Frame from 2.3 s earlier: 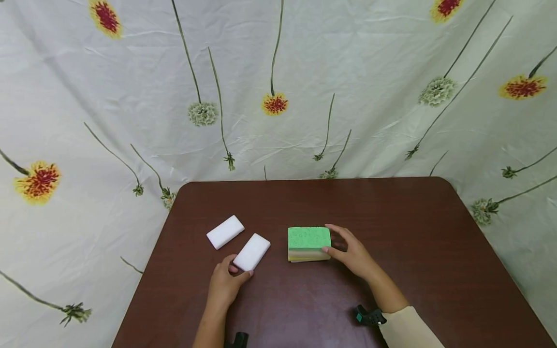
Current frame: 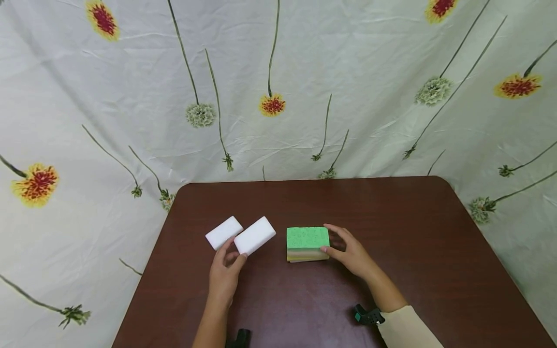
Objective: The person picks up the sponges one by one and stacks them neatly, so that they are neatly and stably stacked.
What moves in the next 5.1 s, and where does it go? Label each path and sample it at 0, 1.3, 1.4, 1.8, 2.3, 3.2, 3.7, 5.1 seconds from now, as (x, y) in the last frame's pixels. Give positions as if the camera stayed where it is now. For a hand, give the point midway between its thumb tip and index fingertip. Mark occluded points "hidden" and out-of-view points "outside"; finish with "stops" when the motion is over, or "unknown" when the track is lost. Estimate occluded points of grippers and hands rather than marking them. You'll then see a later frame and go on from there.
white rectangular sponge: (255, 236) (295, 234) (297, 234) (303, 236) (308, 235) stops
left hand: (230, 244) (267, 236) (269, 236) (276, 235) (280, 233) (280, 234) (280, 234) (248, 224)

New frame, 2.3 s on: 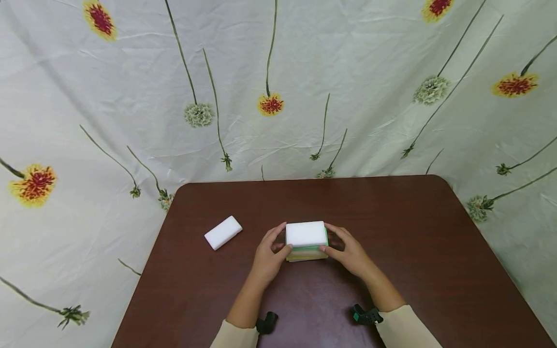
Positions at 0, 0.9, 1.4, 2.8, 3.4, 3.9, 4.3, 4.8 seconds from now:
left hand: (279, 233) (279, 233) (279, 234) (246, 223) (228, 223) (216, 226) (209, 229) (202, 234)

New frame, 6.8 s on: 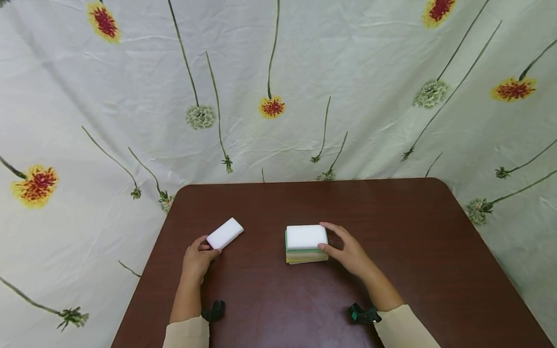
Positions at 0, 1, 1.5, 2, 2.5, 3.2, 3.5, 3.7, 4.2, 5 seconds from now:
white rectangular sponge: (225, 234) (228, 230) (237, 228) (247, 228) (263, 230) (289, 233) (293, 233) (297, 234) (304, 234) (306, 235)
left hand: (203, 243) (205, 240) (213, 236) (221, 234) (236, 235) (261, 236) (267, 236) (270, 236) (277, 235) (278, 233)

